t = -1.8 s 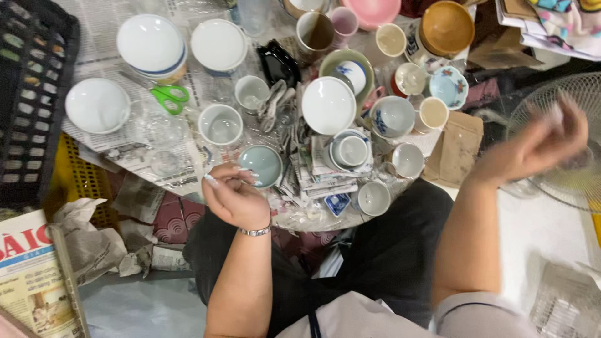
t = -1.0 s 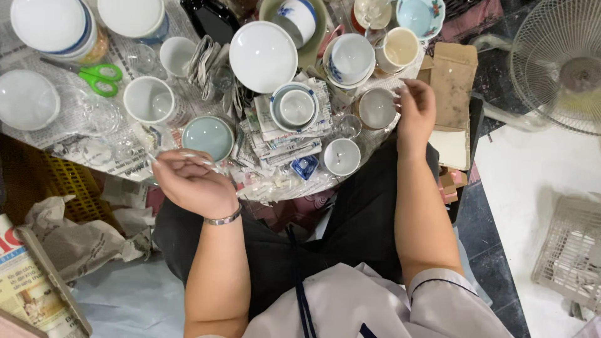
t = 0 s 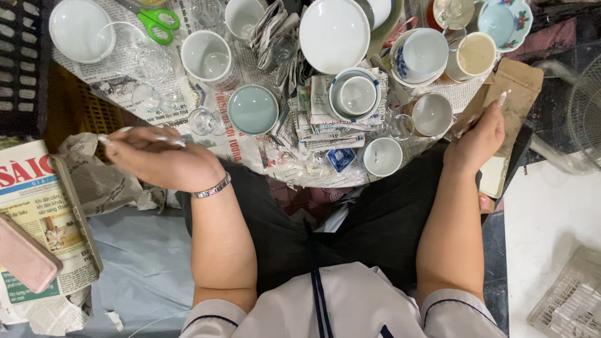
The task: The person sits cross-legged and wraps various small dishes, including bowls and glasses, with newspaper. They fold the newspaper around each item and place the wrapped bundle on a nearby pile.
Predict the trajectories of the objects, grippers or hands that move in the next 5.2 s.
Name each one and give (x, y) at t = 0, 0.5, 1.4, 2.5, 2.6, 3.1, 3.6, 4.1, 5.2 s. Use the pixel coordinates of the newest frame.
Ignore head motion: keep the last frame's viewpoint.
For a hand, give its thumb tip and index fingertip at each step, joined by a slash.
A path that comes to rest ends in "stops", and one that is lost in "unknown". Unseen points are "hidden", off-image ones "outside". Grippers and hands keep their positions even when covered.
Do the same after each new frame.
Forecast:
newspaper sheet with blue lettering: hidden hidden hidden hidden hidden (301, 175) (353, 255) (363, 264) (389, 246)
left hand: (100, 148)/(126, 130) (176, 128)/(205, 123) (315, 117)/(314, 101) (231, 91)/(248, 90) (231, 90)/(248, 90) (270, 190)/(299, 116) (338, 300)/(342, 212) (341, 252)/(334, 231) (368, 294)/(385, 270)
right hand: (499, 105)/(480, 120) (430, 115)/(442, 108) (337, 132)/(363, 103) (289, 15)/(290, 15) (291, 4)/(294, 6) (355, 196)/(350, 192) (410, 244)/(398, 237) (386, 274)/(385, 251) (392, 263)/(372, 243)

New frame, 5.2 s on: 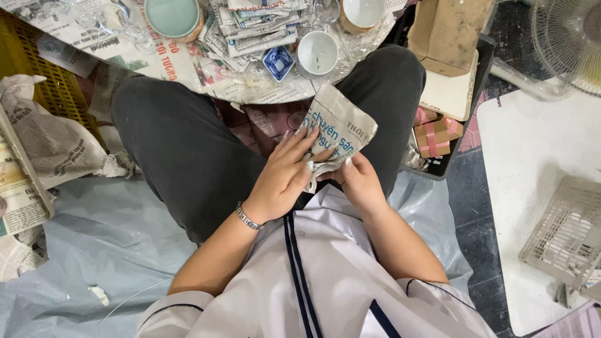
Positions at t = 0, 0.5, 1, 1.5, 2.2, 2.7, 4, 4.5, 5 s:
newspaper sheet with blue lettering: (336, 131) (314, 126) (316, 137) (320, 169) (369, 148) (370, 131) (369, 146) (372, 146) (363, 142)
left hand: (310, 165)/(331, 148) (239, 138)/(253, 151) (312, 170)/(315, 147) (318, 199)/(322, 193) (377, 172)/(395, 157) (386, 162)/(399, 125) outside unknown
right hand: (347, 158)/(328, 148) (363, 146)/(355, 141) (344, 163)/(349, 159) (382, 147)/(372, 170) (436, 101)/(435, 109) (336, 191)/(333, 175) (358, 152)/(393, 105) (357, 151)/(390, 114) (362, 146)/(396, 112)

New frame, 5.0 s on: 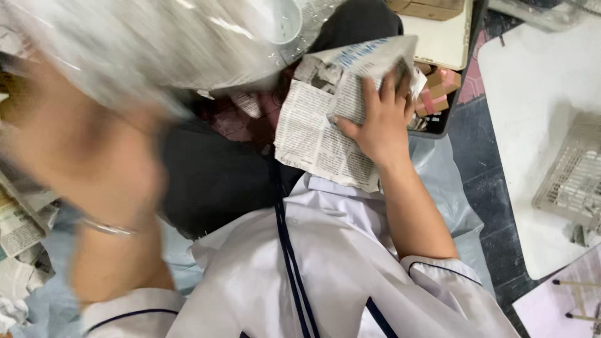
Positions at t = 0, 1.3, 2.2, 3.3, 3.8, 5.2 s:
newspaper sheet with blue lettering: (338, 117) (361, 115) (351, 97) (343, 118) (346, 133) (347, 140)
left hand: (102, 110)/(28, 70) (333, 162)/(328, 155) (339, 151)/(349, 116) (343, 161)/(345, 139) (335, 140)/(333, 130) (341, 178)/(340, 134)
right hand: (338, 122)/(367, 79) (352, 175)/(346, 168) (364, 167)/(367, 147) (368, 169)/(366, 131) (352, 179)/(350, 145) (360, 192)/(354, 144)

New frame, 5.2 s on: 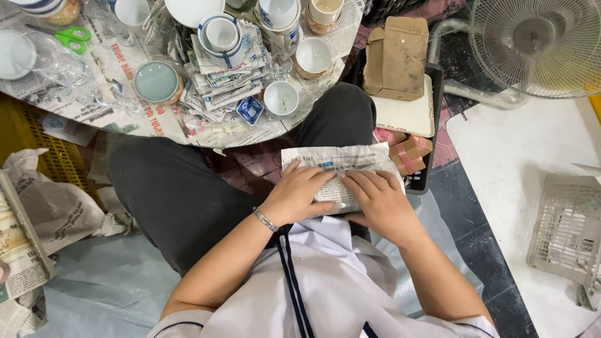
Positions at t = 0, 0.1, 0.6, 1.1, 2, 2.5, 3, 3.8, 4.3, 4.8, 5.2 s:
white ceramic cup: hidden hidden hidden hidden hidden (310, 195) (282, 225) hidden hidden hidden hidden
newspaper sheet with blue lettering: (338, 177) (337, 176) (338, 180) (339, 190) (318, 159) (303, 191) (271, 213) (289, 194) (284, 171) (271, 170) (298, 157)
left hand: (334, 209)/(332, 172) (336, 207)/(332, 170) (333, 205)/(332, 170) (339, 219)/(332, 169) (316, 188)/(313, 167) (306, 222)/(301, 160) (262, 207)/(284, 163) (306, 222)/(278, 168) (289, 189)/(266, 157) (300, 171)/(298, 148) (335, 183)/(338, 161)
right hand: (350, 222)/(343, 178) (349, 217)/(341, 174) (349, 221)/(342, 176) (346, 213)/(336, 166) (324, 190)/(348, 159) (317, 202)/(326, 163) (321, 258)/(322, 202) (303, 236)/(319, 201) (285, 196)/(295, 176) (307, 179)/(316, 163) (325, 202)/(332, 143)

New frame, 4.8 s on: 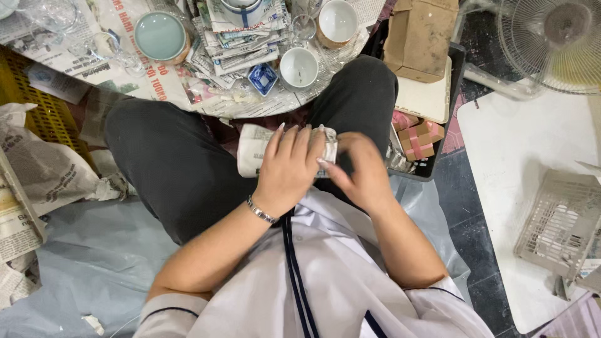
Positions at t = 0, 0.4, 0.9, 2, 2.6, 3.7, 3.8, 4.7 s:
newspaper sheet with blue lettering: (286, 152) (312, 139) (332, 168) (340, 164) (337, 155) (336, 162) (337, 166) (351, 163)
left hand: (317, 155)/(318, 131) (348, 168)/(354, 146) (335, 202)/(379, 212) (354, 183)/(332, 139) (349, 171)/(333, 132) (347, 174)/(341, 126) (341, 194)/(342, 133) (347, 175)/(363, 161)
right hand: (325, 164)/(336, 148) (338, 188)/(352, 126) (344, 186)/(358, 126) (364, 181)/(363, 144) (350, 159)/(355, 125) (337, 176)/(328, 168) (339, 178)/(332, 172) (404, 167)/(385, 143)

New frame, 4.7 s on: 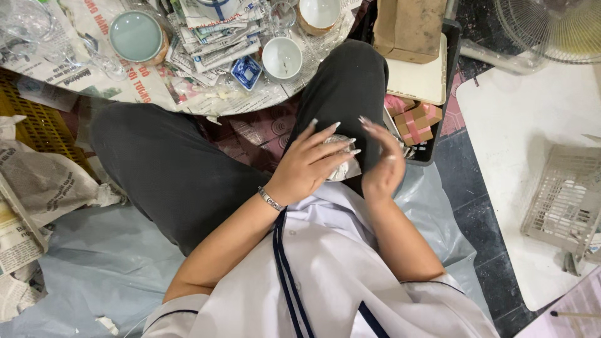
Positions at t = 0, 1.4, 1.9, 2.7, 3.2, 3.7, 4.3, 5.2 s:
newspaper sheet with blue lettering: (338, 158) (316, 157) (294, 162) (143, 69) (29, 5) (84, 22) (88, 18) outside
left hand: (335, 170)/(350, 155) (324, 164)/(327, 151) (272, 140)/(281, 134) (104, 52)/(112, 32) outside outside outside (156, 24)/(148, 10)
right hand: (391, 158)/(371, 134) (317, 182)/(315, 129) (285, 179)/(291, 147) (145, 87)/(128, 29) (48, 30)/outside (97, 41)/(70, 9) (110, 53)/(57, 3) (234, 40)/outside

